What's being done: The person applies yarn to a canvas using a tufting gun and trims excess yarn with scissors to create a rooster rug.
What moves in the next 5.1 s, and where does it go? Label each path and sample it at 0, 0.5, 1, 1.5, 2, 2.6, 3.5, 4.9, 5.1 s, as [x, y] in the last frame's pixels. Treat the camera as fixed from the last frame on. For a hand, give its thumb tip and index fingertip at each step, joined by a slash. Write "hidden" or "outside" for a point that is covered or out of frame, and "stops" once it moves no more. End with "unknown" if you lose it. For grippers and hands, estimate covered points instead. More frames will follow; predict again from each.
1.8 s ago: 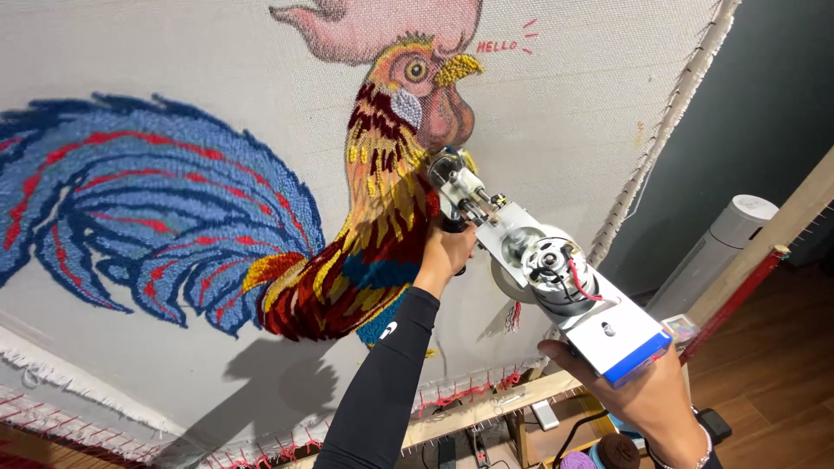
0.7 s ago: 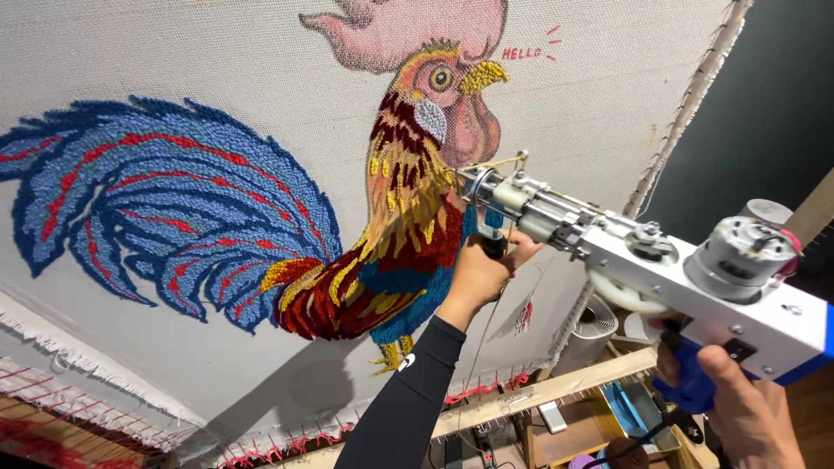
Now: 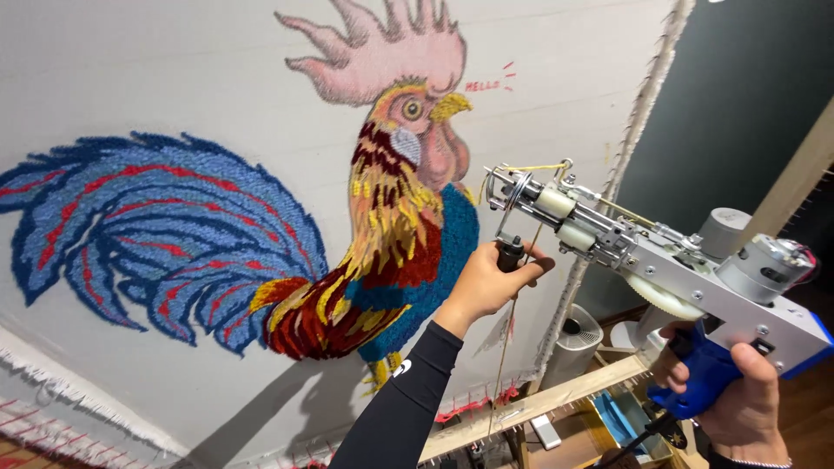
blue and silver tufting gun: [671, 280] [699, 237] [697, 189] [688, 174] [683, 173] [652, 169] hidden [628, 206] [628, 206]
small metal scissors: hidden hidden hidden hidden hidden hidden [482, 260] [448, 276] [443, 271]
left hand: [547, 265]/[543, 264] [606, 230]/[578, 244] [676, 158]/[649, 180] [705, 135]/[681, 161] [706, 126]/[689, 150] [653, 96]/[659, 160] [454, 255]/[453, 254] [434, 259]/[436, 250] [421, 250]/[423, 238]
right hand: [746, 351]/[676, 327] [767, 289]/[677, 282] [707, 241]/[656, 241] [688, 225]/[652, 232] [680, 222]/[648, 230] [663, 222]/[642, 228] [494, 265]/[495, 265] [452, 292]/[453, 298] [449, 289]/[463, 296]

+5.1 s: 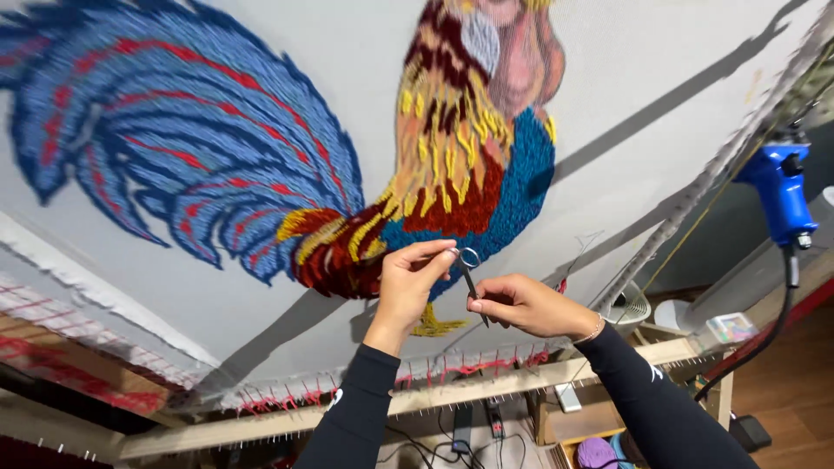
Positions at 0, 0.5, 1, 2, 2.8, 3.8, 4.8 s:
small metal scissors: [472, 283] [470, 280] [483, 260] [521, 281] [509, 280] stops
left hand: [451, 256]/[455, 244] [453, 256]/[453, 240] [456, 252]/[455, 233] [459, 256]/[444, 232] [460, 254]/[451, 232] stops
right hand: [473, 306]/[488, 317] [468, 300]/[484, 307] [479, 302]/[494, 309] [481, 258]/[481, 247] [469, 251]/[471, 243] stops

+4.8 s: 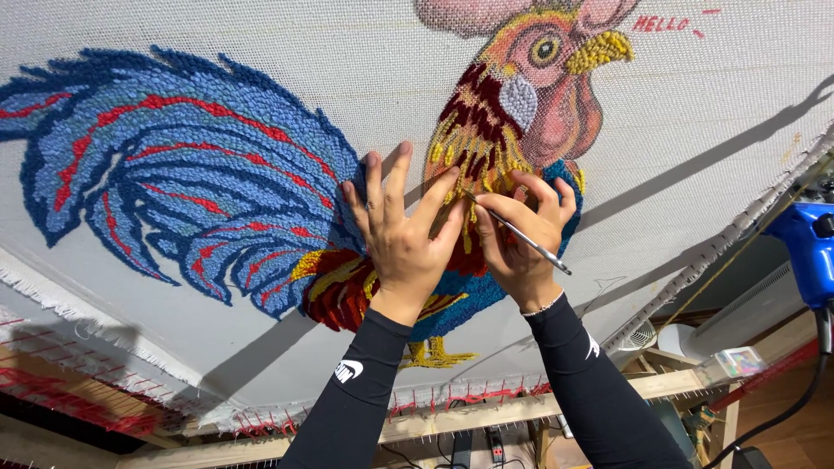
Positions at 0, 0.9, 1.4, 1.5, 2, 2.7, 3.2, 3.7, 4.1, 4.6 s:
small metal scissors: [524, 237] [520, 237] [519, 237] [517, 236] [514, 236] [511, 235] [513, 235] [520, 236] [518, 236] [557, 250]
left hand: [461, 204]/[453, 174] [459, 205]/[453, 175] [453, 200]/[451, 175] [452, 199]/[453, 174] [451, 194]/[450, 176] [450, 194]/[449, 177] [450, 195]/[448, 177] [450, 195]/[448, 176] [450, 196]/[447, 177] [464, 190]/[423, 162]
right hand: [481, 208]/[482, 201] [477, 209]/[478, 202] [478, 208]/[477, 201] [476, 208]/[475, 199] [474, 207]/[475, 200] [470, 203]/[472, 197] [470, 207]/[472, 199] [477, 208]/[477, 200] [475, 208]/[475, 200] [513, 212]/[514, 208]

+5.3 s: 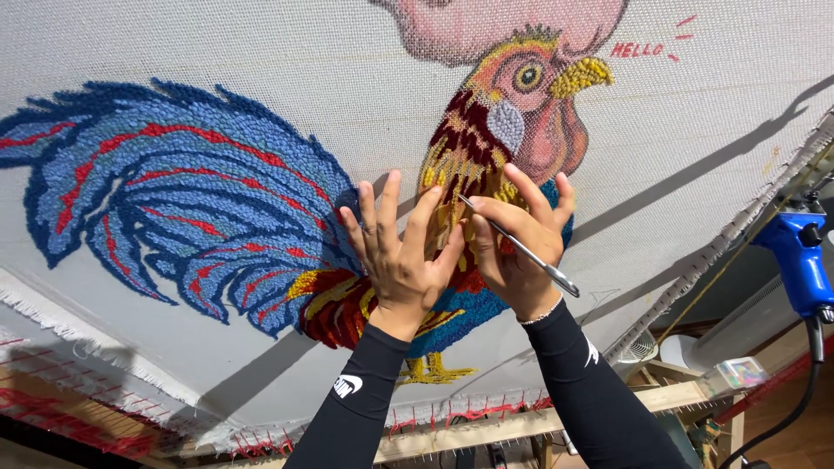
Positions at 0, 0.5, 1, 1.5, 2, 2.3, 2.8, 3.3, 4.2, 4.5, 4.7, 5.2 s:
small metal scissors: [521, 248] [511, 238] [510, 237] [516, 236] [518, 234] [511, 234] [512, 230] [529, 230] [524, 209] [514, 201] stops
left hand: [459, 226]/[434, 191] [459, 231]/[443, 198] [458, 231]/[443, 191] [460, 230]/[444, 191] [462, 229]/[444, 190] [458, 231]/[444, 189] [457, 230]/[444, 187] [461, 234]/[425, 187] [460, 215]/[440, 154] stops
right hand: [480, 211]/[481, 204] [469, 203]/[470, 195] [467, 205]/[468, 199] [472, 202]/[472, 196] [473, 202]/[474, 194] [468, 198]/[468, 191] [468, 196]/[469, 189] [485, 194]/[484, 187] [475, 171]/[476, 165] [468, 167]/[468, 159] [466, 170]/[467, 162] [461, 165]/[462, 157]

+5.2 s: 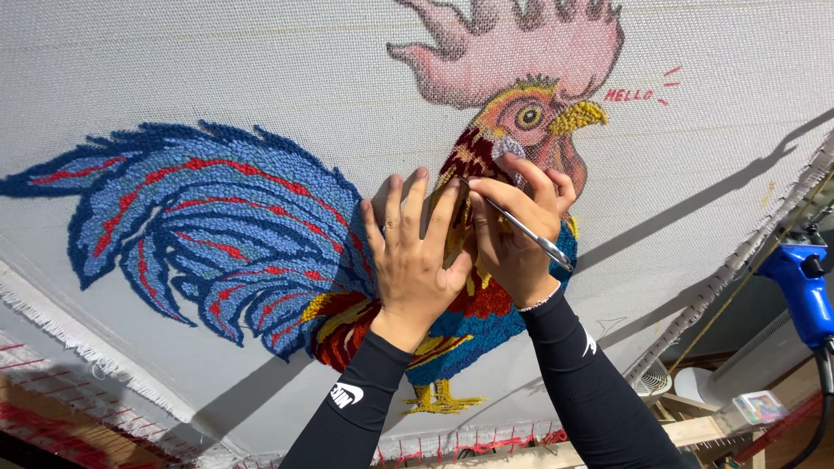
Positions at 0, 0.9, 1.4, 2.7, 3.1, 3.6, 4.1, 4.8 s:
small metal scissors: [521, 227] [524, 226] [522, 226] [527, 229] [518, 244] [514, 235] [570, 247] [594, 272]
left hand: [467, 246]/[451, 182] [467, 236]/[440, 184] [467, 237]/[437, 183] [468, 238]/[436, 184] [462, 242]/[439, 184] [459, 243]/[445, 191] [472, 241]/[451, 190] [481, 236]/[466, 183]
right hand: [472, 193]/[473, 185] [480, 197]/[481, 190] [479, 195]/[480, 188] [481, 197]/[482, 191] [473, 211]/[472, 205] [469, 205]/[472, 199] [521, 215]/[521, 210] [555, 239]/[558, 233]

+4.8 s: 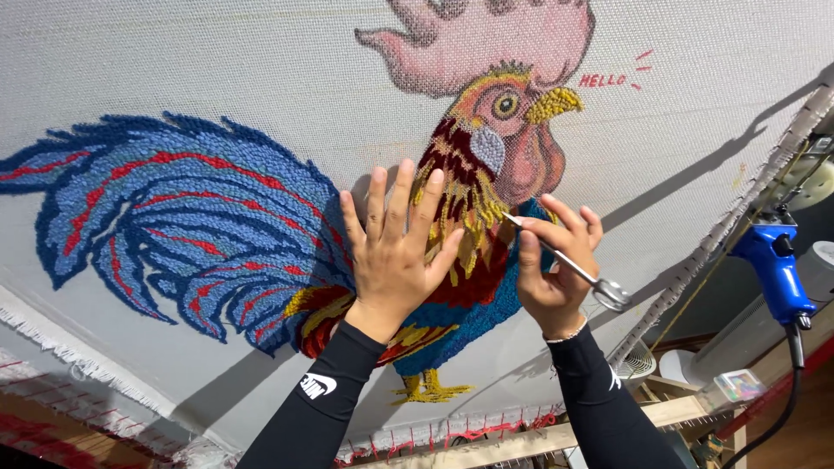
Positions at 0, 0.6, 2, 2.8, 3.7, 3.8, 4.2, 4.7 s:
small metal scissors: [567, 262] [514, 253] [511, 244] [517, 246] [505, 242] stops
left hand: [456, 229]/[437, 176] [456, 225]/[439, 185] [456, 242]/[450, 205] stops
right hand: [529, 230]/[531, 224] [475, 222]/[476, 217] [473, 215]/[473, 210] [476, 216]/[477, 211] [467, 212]/[468, 206] stops

